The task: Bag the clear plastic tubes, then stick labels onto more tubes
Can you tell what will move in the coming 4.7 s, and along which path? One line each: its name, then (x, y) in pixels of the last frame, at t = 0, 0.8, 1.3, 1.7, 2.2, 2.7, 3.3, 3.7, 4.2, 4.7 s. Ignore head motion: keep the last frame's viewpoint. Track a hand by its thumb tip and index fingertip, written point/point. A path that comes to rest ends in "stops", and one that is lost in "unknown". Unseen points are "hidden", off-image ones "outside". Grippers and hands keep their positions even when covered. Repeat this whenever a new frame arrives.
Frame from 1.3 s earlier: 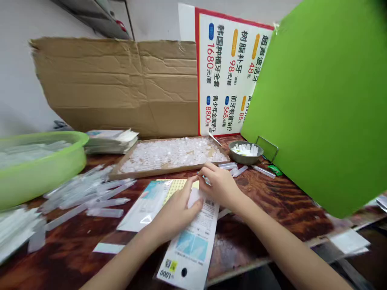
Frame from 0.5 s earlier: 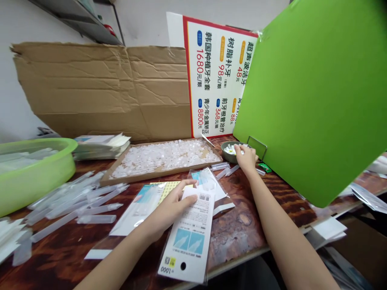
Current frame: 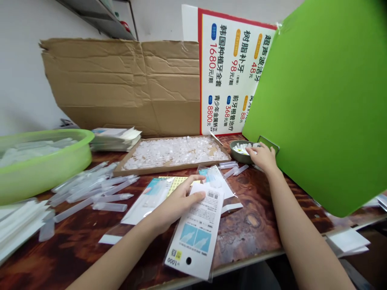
clear bag with printed card and tubes: (197, 230) (198, 221) (198, 214) (199, 196) (199, 199) (201, 204) (205, 200) (205, 200) (211, 203) (212, 204)
left hand: (207, 192)/(206, 181) (208, 186)/(204, 176) (202, 182)/(199, 172) (195, 171)/(188, 161) (190, 167)/(196, 169) (194, 172)/(195, 171) (185, 170)/(186, 167) (182, 168)/(181, 176) (182, 172)/(182, 181) (181, 176)/(179, 185)
right hand: (248, 144)/(247, 150) (253, 142)/(248, 143) (266, 145)/(262, 145) (250, 141)/(248, 147) (199, 175)/(197, 168) (206, 177)/(200, 170) (217, 165)/(214, 168) (219, 168)/(219, 172) (221, 166)/(225, 172) (224, 165)/(228, 172)

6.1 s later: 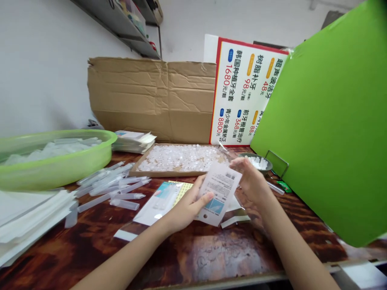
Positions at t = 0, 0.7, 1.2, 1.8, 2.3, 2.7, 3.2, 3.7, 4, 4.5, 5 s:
clear bag with printed card and tubes: (217, 194) (214, 209) (215, 209) (215, 205) (209, 207) (213, 206) (212, 209) (215, 214) (218, 216) (218, 208) (218, 202)
left hand: (216, 191)/(216, 176) (203, 176)/(201, 183) (206, 180)/(206, 176) (204, 179)/(207, 173) (204, 178)/(205, 174) (203, 179)/(206, 172) (199, 178)/(198, 178) (196, 178)/(195, 183) (196, 179)/(196, 185) (205, 181)/(193, 180) (214, 189)/(215, 187)
right hand: (246, 158)/(237, 163) (214, 182)/(210, 174) (217, 182)/(212, 171) (220, 175)/(219, 172) (216, 181)/(211, 177) (218, 178)/(218, 174) (226, 180)/(225, 183) (228, 181)/(226, 187) (229, 181)/(228, 188) (233, 180)/(232, 184) (231, 174)/(230, 177)

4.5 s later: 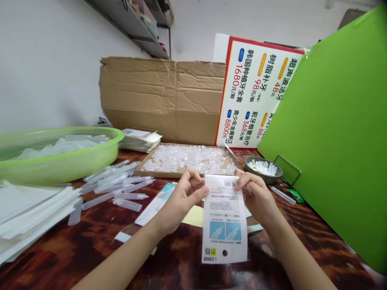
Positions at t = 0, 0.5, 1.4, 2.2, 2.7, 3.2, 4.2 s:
clear bag with printed card and tubes: (224, 217) (224, 210) (213, 215) (216, 211) (222, 216) (223, 214) (219, 203)
left hand: (211, 187)/(198, 184) (221, 196)/(221, 193) (226, 204)/(221, 185) (229, 206)/(224, 183) (232, 211)/(228, 186) (233, 208)/(231, 187) (222, 197)/(216, 187)
right hand: (241, 187)/(241, 192) (240, 180)/(239, 184) (226, 182)/(225, 186) (228, 175)/(228, 180) (232, 171)/(232, 175) (235, 168)/(239, 175) (239, 192)/(217, 170)

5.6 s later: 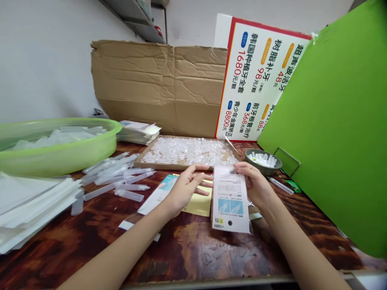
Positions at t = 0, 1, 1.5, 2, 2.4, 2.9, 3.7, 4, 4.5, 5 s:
clear bag with printed card and tubes: (230, 199) (220, 205) (222, 205) (226, 205) (226, 206) (228, 206) (219, 199) (221, 200) (213, 186) (220, 187)
left hand: (209, 174)/(208, 169) (209, 174)/(211, 172) (206, 176)/(206, 180) (207, 178)/(206, 185) (206, 180)/(206, 187) (206, 181)/(208, 189) (209, 175)/(206, 183) (212, 176)/(212, 184) (206, 170)/(205, 175) (214, 176)/(212, 179)
right hand: (235, 171)/(235, 167) (227, 174)/(223, 171) (232, 177)/(225, 178) (237, 182)/(233, 185) (239, 184)/(236, 186) (238, 183)/(239, 186) (232, 176)/(230, 179) (233, 176)/(230, 178) (230, 170)/(231, 167) (229, 165)/(229, 167)

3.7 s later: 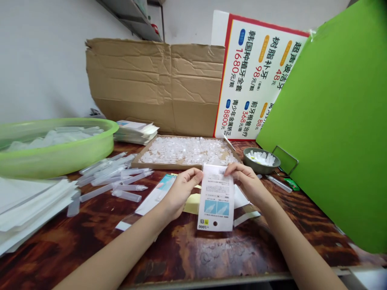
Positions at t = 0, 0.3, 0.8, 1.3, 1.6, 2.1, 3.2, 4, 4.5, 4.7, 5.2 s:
clear bag with printed card and tubes: (216, 197) (219, 199) (211, 185) (218, 186) (219, 188) (211, 180) (210, 189) (206, 188) hidden hidden hidden
clear bag with printed card and tubes: (152, 199) (152, 199) (152, 199) (152, 199) (152, 199) (152, 199) (152, 199) (152, 199) (152, 199) (152, 199) (176, 187)
left hand: (207, 174)/(203, 182) (210, 175)/(210, 183) (204, 169)/(203, 174) (211, 175)/(210, 178) (213, 178)/(210, 183) (201, 168)/(200, 170) (213, 176)/(208, 181) (211, 174)/(205, 180) unknown
right hand: (230, 175)/(228, 177) (230, 174)/(228, 177) (228, 169)/(228, 166) (226, 164)/(227, 166) (219, 171)/(224, 166) (226, 169)/(224, 177) (219, 176)/(218, 181) (215, 178)/(214, 181) (254, 158)/(247, 158) (250, 155)/(243, 160) (235, 163)/(233, 164)

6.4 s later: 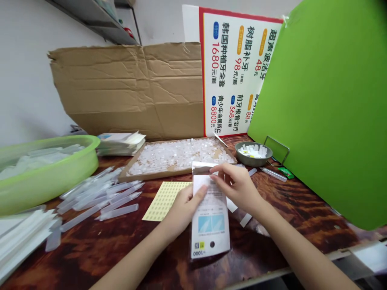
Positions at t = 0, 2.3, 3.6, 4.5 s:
clear bag with printed card and tubes: (210, 212) (216, 232) (222, 235) (224, 237)
left hand: (209, 185)/(212, 186) (218, 195)/(218, 184) (223, 203)/(223, 191) (221, 205)/(220, 193)
right hand: (213, 177)/(210, 177) (279, 133)/(268, 139) (279, 136)/(277, 140) (278, 145)/(281, 143)

